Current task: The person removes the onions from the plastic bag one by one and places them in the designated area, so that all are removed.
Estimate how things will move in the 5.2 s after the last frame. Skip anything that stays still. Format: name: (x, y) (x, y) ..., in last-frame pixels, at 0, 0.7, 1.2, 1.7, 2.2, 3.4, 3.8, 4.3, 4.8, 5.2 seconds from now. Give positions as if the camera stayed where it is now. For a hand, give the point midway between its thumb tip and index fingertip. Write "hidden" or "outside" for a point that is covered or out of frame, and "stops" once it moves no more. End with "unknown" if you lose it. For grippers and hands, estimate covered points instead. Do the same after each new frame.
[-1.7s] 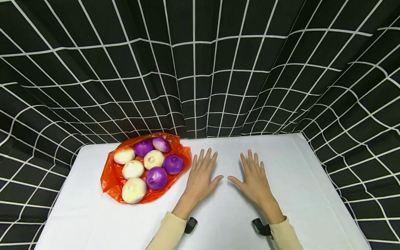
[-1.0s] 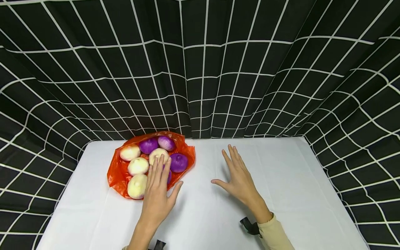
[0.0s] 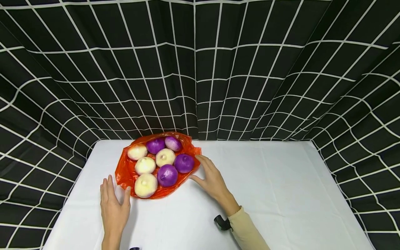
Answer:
purple onion: (184, 163) (184, 163) (184, 163) (186, 158) (206, 144) (213, 148) stops
left hand: (123, 182) (125, 183) (132, 187) stops
right hand: (196, 167) (187, 163) (187, 163) (191, 157) (211, 144) (217, 147) (217, 146) (205, 146) (179, 164) (169, 174)

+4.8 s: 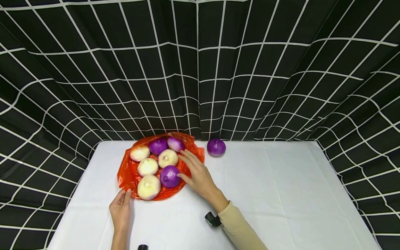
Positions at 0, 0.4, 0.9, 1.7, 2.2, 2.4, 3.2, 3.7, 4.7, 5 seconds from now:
purple onion: (170, 176) (170, 176) (170, 178) (173, 172) (183, 164) (191, 159) (221, 147) (237, 146) stops
right hand: (182, 165) (172, 176) (173, 179) (176, 174) (188, 165) (196, 160) (226, 147) (241, 146) (244, 144) (242, 141)

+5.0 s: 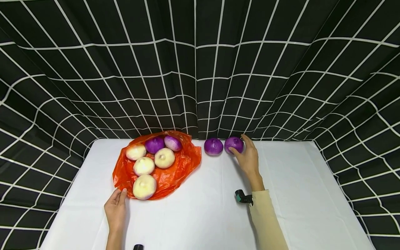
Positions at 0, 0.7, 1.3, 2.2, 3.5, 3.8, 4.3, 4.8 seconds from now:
white onion: (144, 187) (144, 187) (144, 187) (144, 187) (148, 184) (156, 176) (170, 165) (186, 157)
right hand: (240, 141) (208, 147) (185, 160) (155, 181) (151, 184) (160, 176) (174, 166) (190, 157)

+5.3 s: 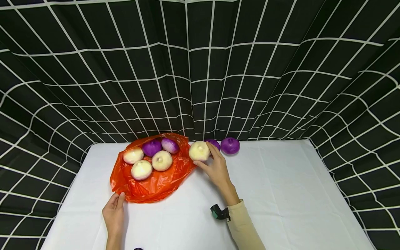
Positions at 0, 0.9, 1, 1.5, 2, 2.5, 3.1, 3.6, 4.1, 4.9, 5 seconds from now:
white onion: (199, 151) (239, 136) (243, 136) (251, 144) (249, 146) stops
right hand: (205, 152) (245, 137) (249, 137) (257, 143) (256, 145) (254, 137) (204, 144) (168, 159) (162, 161) stops

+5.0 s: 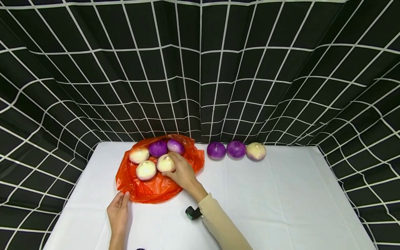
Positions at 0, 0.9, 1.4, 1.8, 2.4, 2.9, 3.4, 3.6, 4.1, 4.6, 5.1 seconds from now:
white onion: (167, 164) (199, 154) (231, 148) (248, 148) (273, 150) (278, 152) stops
right hand: (169, 163) (202, 154) (236, 148) (253, 149) (279, 150) (284, 151) (282, 152) (283, 150) (270, 139) (241, 141) (190, 157)

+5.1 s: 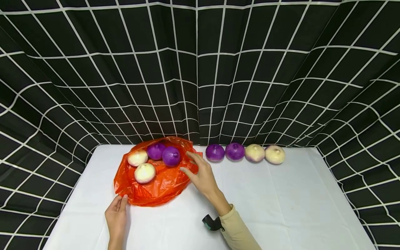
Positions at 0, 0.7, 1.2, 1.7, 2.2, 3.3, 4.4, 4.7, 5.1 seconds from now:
purple onion: (171, 157) (171, 156) (167, 158) (163, 163) (174, 160) (212, 167) (212, 173) stops
right hand: (188, 160) (177, 158) (171, 159) (167, 162) (179, 160) (216, 168) (219, 167) (207, 163) (165, 168)

